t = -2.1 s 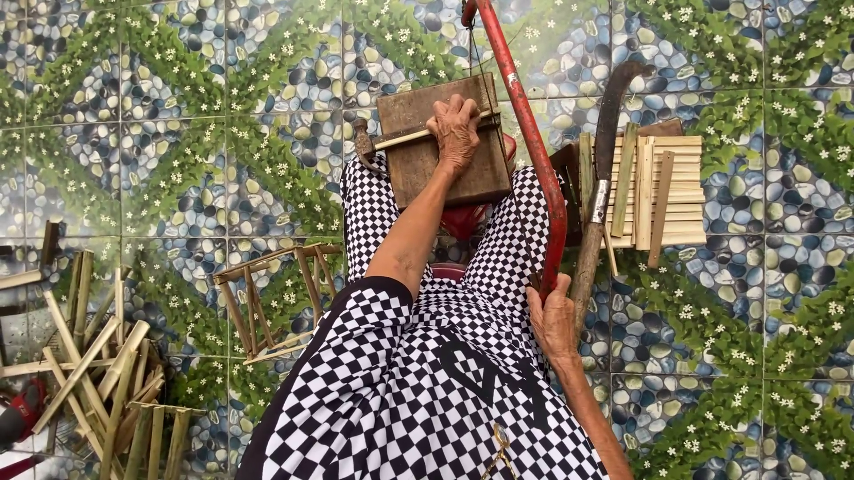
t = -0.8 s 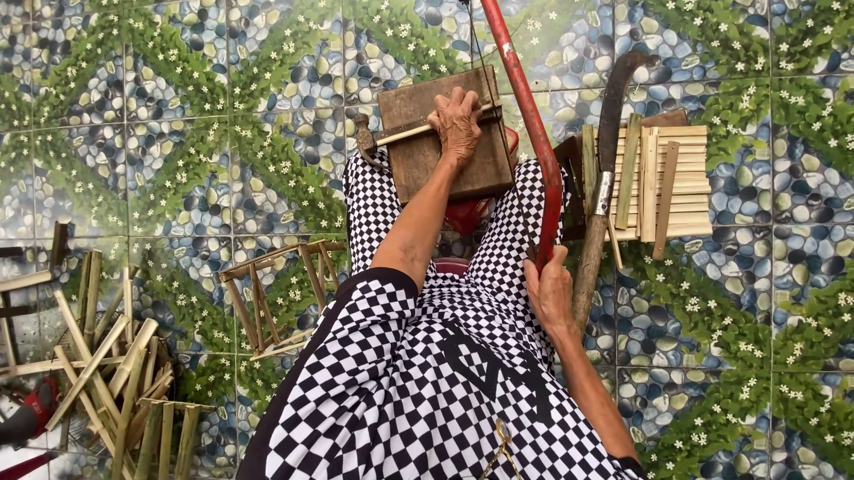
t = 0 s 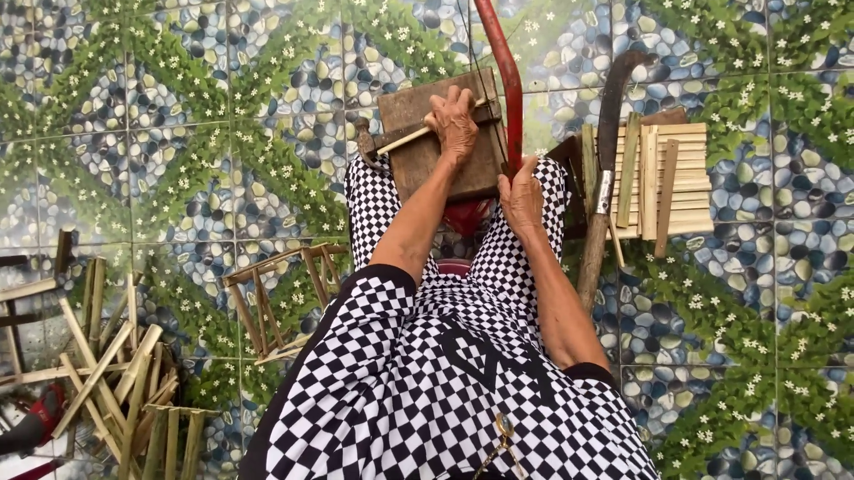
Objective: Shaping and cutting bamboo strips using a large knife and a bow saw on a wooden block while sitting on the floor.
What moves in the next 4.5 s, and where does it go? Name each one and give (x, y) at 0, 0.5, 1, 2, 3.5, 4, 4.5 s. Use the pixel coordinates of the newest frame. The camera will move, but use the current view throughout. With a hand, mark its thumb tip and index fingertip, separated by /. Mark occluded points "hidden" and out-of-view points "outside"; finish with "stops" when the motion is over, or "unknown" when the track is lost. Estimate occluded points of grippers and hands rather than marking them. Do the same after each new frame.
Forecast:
red bow saw: (504, 60) (519, 65) (524, 64) (523, 70) (522, 128) (512, 128) (520, 120)
left hand: (469, 103)/(471, 105) (472, 113)/(475, 115) (483, 122)/(479, 115) (484, 110)/(478, 111) (480, 111)/(475, 110) stops
right hand: (500, 177)/(521, 162) (502, 189)/(522, 176) (505, 187)/(525, 176) (507, 196)/(525, 185) (527, 276)/(543, 272) (524, 281)/(539, 274) (522, 263)/(540, 258)

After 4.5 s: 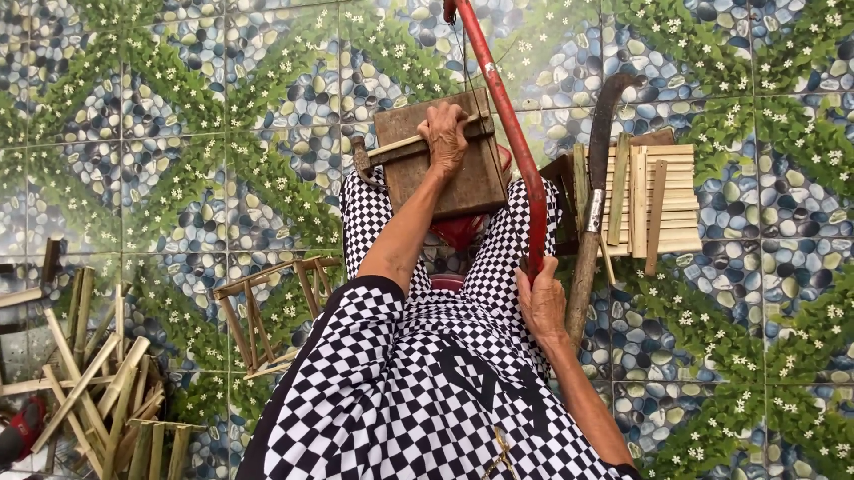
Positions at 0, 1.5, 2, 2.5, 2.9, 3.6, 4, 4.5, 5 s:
red bow saw: (512, 131) (511, 66) (535, 112) (523, 143) (521, 152) (503, 64) (530, 60) (522, 65) (553, 128)
right hand: (515, 271)/(532, 266) (487, 189)/(513, 172) (530, 259)/(543, 252) (523, 292)/(535, 288) (520, 300)/(537, 293) (492, 185)/(508, 172) (489, 169)/(506, 162) (492, 185)/(512, 169) (531, 288)/(547, 281)

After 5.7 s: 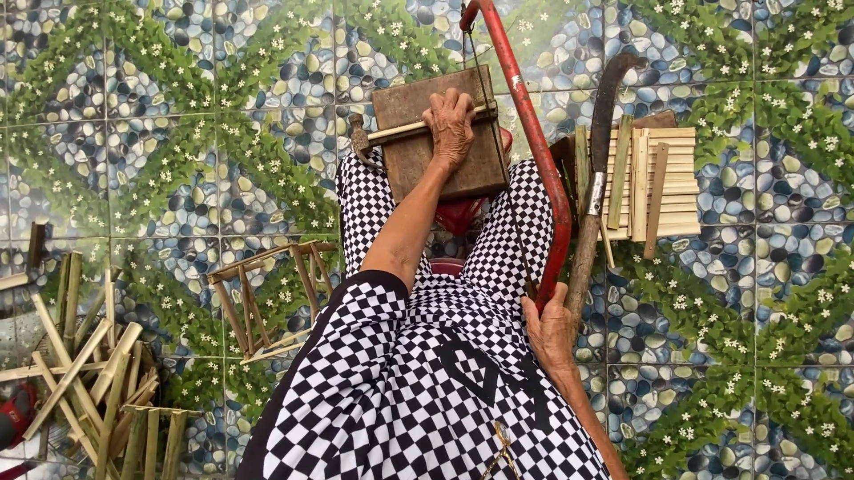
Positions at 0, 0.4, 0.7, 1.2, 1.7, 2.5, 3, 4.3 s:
red bow saw: (534, 133) (523, 141) (525, 120) (513, 81) (540, 55) (636, 111) (636, 123) (740, 146)
claw hammer with wooden handle: (411, 132) (411, 132) (411, 132) (411, 132) (411, 132) (411, 132) (421, 125) (356, 88)
left hand: (476, 110)/(469, 110) (473, 112)/(467, 114) (468, 108)/(466, 114) (473, 115)/(472, 118) (470, 106)/(465, 110) (459, 98)/(462, 98) (452, 107)/(445, 107) (364, 70)/(349, 62)
right hand: (522, 298)/(537, 289) (523, 300)/(541, 292) (520, 267)/(536, 259) (506, 222)/(523, 213) (496, 167)/(511, 158) (544, 259)/(560, 247) (550, 272)/(564, 264) (604, 287)/(620, 283)

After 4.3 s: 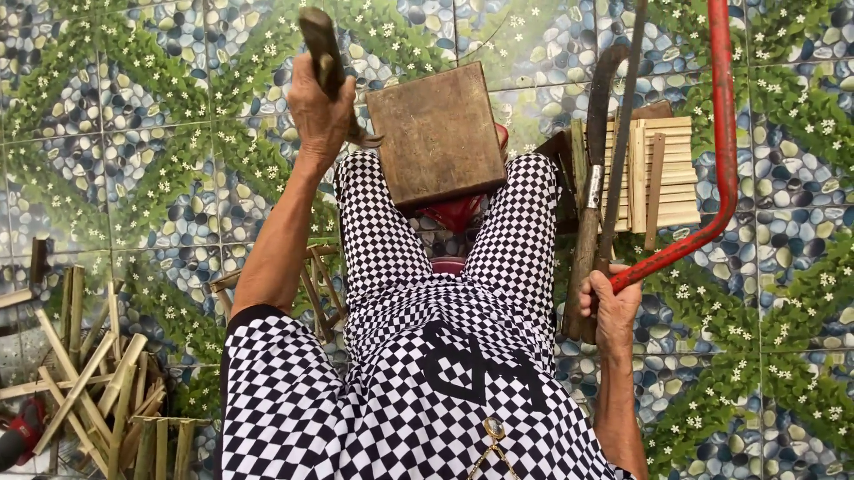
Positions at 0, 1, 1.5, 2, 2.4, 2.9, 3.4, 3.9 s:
red bow saw: (725, 127) (692, 181) (697, 178) (688, 157) (634, 145) (622, 157) (616, 153) (618, 148)
thin bamboo strip: hidden (384, 158) (381, 168) (381, 169) (381, 171) (381, 170) (394, 180) (420, 169)
claw hammer with wooden handle: (336, 91) (411, 120) stops
left hand: (345, 72)/(328, 65) (370, 109)/(365, 125) (369, 134)/(366, 138) (373, 136)/(367, 138) (376, 137)/(370, 139) (379, 141)/(374, 140) (388, 133)/(393, 135) (422, 130)/(445, 126)
right hand: (597, 275)/(613, 270) (592, 263)/(603, 265) (599, 270)/(609, 271) (630, 277)/(664, 273) (634, 281)/(665, 264) (642, 290)/(668, 273) (630, 290)/(654, 268) (621, 276)/(654, 252)

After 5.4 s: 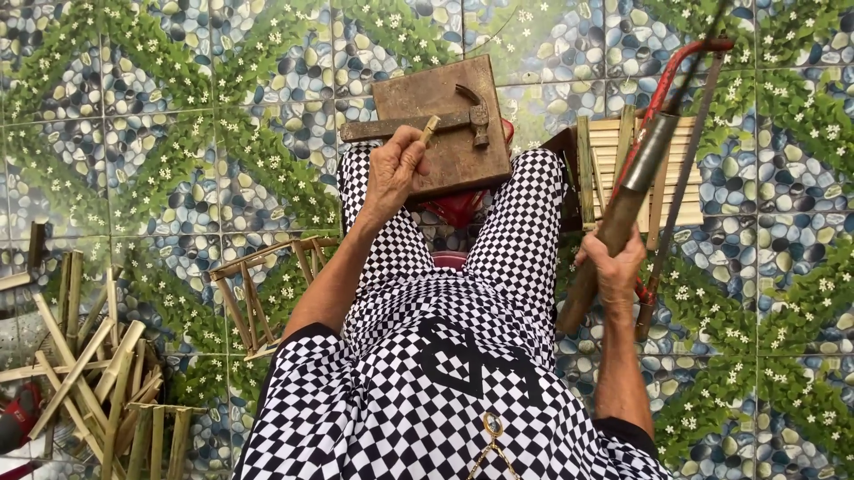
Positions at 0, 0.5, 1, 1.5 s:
thin bamboo strip: (422, 139) (418, 145) (413, 150) (390, 162)
large curved knife: (650, 151) (593, 174) (521, 201) (478, 186)
left hand: (422, 141)/(429, 149) (414, 148)/(424, 160) (412, 154)/(419, 163) (385, 168)/(392, 176)
right hand: (588, 239)/(604, 225) (573, 210)/(567, 179) (500, 196)/(487, 171) (463, 192)/(469, 161)

